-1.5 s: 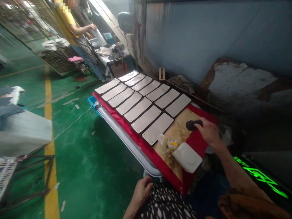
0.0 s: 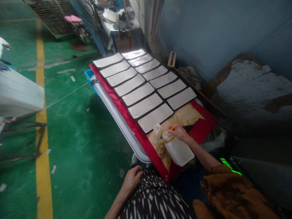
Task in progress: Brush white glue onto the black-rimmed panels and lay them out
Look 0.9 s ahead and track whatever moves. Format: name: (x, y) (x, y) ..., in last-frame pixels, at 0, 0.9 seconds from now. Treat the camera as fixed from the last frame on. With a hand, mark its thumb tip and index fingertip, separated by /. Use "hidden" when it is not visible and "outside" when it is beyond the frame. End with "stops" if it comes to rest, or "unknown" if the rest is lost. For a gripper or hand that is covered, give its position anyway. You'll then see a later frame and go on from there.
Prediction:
yellow-handled glue brush: (172, 128) (177, 132)
left hand: (141, 172)/(143, 174) (141, 179)/(143, 180)

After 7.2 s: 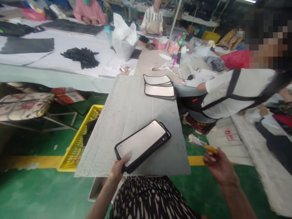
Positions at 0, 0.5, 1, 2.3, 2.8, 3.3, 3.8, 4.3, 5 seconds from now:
yellow-handled glue brush: (207, 147) (202, 146) (185, 147) (157, 147) (162, 145) (155, 148) (148, 149) (173, 140) (185, 158)
black-rimmed white panel: (140, 142) (159, 149) (159, 150) (156, 152) (159, 149) (159, 154) stops
left hand: (130, 157)/(129, 156) (145, 160)/(144, 157) (136, 160)/(134, 159) (134, 165)/(135, 164) (137, 164)/(137, 161) (135, 164)/(134, 166) (136, 163)/(133, 165) stops
right hand: (216, 147)/(213, 152) (212, 145)/(207, 149) (194, 144)/(189, 147) (158, 143)/(156, 147) (166, 141)/(164, 144) (157, 144)/(155, 149) (151, 144)/(149, 150) (175, 136)/(174, 140) (181, 156)/(179, 156)

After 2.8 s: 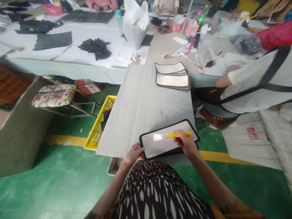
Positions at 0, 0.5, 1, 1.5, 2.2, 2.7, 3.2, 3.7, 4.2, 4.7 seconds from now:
yellow-handled glue brush: (172, 135) (164, 137) (157, 138) (183, 131) (195, 150) (164, 158) (167, 147) (197, 141) (162, 147) (172, 146)
right hand: (177, 131)/(173, 134) (166, 134)/(164, 138) (160, 134)/(159, 138) (186, 128)/(184, 132) (191, 148)/(189, 148) (160, 156)/(158, 159) (167, 145)/(165, 147) (196, 140)/(193, 138) (159, 146)/(158, 143) (172, 146)/(169, 146)

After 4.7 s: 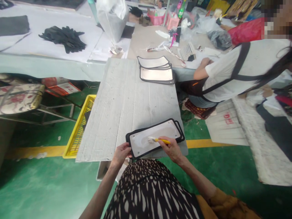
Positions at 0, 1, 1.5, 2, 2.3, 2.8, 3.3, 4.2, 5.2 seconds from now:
yellow-handled glue brush: (159, 141) (208, 131) (198, 138) (199, 144) (186, 138) (152, 137) (149, 134) (171, 146) (173, 133)
black-rimmed white panel: (154, 138) (133, 119) (147, 95) (153, 91) (155, 89) stops
left hand: (133, 149)/(133, 147) (111, 138)/(108, 133) (128, 98)/(127, 95) unknown
right hand: (160, 140)/(156, 141) (213, 131)/(208, 130) (204, 138)/(201, 137) (203, 143)/(200, 143) (189, 137)/(186, 137) (153, 133)/(152, 136) (152, 130)/(151, 134) (169, 145)/(167, 146) (172, 132)/(170, 133)

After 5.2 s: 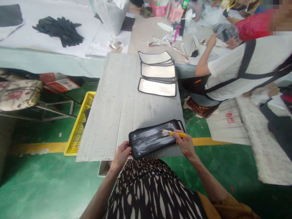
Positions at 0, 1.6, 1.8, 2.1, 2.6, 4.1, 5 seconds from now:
yellow-handled glue brush: (174, 134) hidden (198, 134) (195, 135) (169, 139) (173, 127) (151, 155)
black-rimmed dark panel: (154, 139) (157, 101) stops
left hand: (133, 149)/(133, 146) (140, 95)/(140, 98) (138, 98)/(139, 100) (136, 99)/(135, 101) (132, 146)/(132, 147) (134, 148)/(135, 147) (136, 149)/(136, 148)

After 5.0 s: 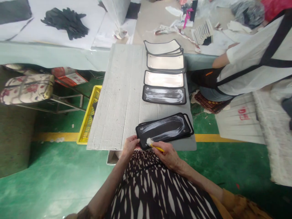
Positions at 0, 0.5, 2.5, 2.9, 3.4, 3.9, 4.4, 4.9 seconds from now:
yellow-handled glue brush: (156, 147) (168, 131) (186, 127) (178, 131) (167, 132) (153, 127) (180, 118) (189, 132)
black-rimmed dark panel: (163, 130) (162, 132) (128, 55) stops
left hand: (141, 141)/(141, 140) (141, 140)/(142, 139) (128, 111)/(127, 112) (142, 138)/(140, 137) (144, 137)/(144, 138) (140, 138)/(140, 140) (141, 136)/(141, 139) (143, 136)/(143, 139)
right hand: (154, 148)/(151, 148) (169, 130)/(167, 131) (190, 129)/(186, 126) (179, 132)/(177, 132) (168, 131)/(167, 131) (153, 127)/(151, 130) (181, 117)/(179, 119) (189, 132)/(187, 131)

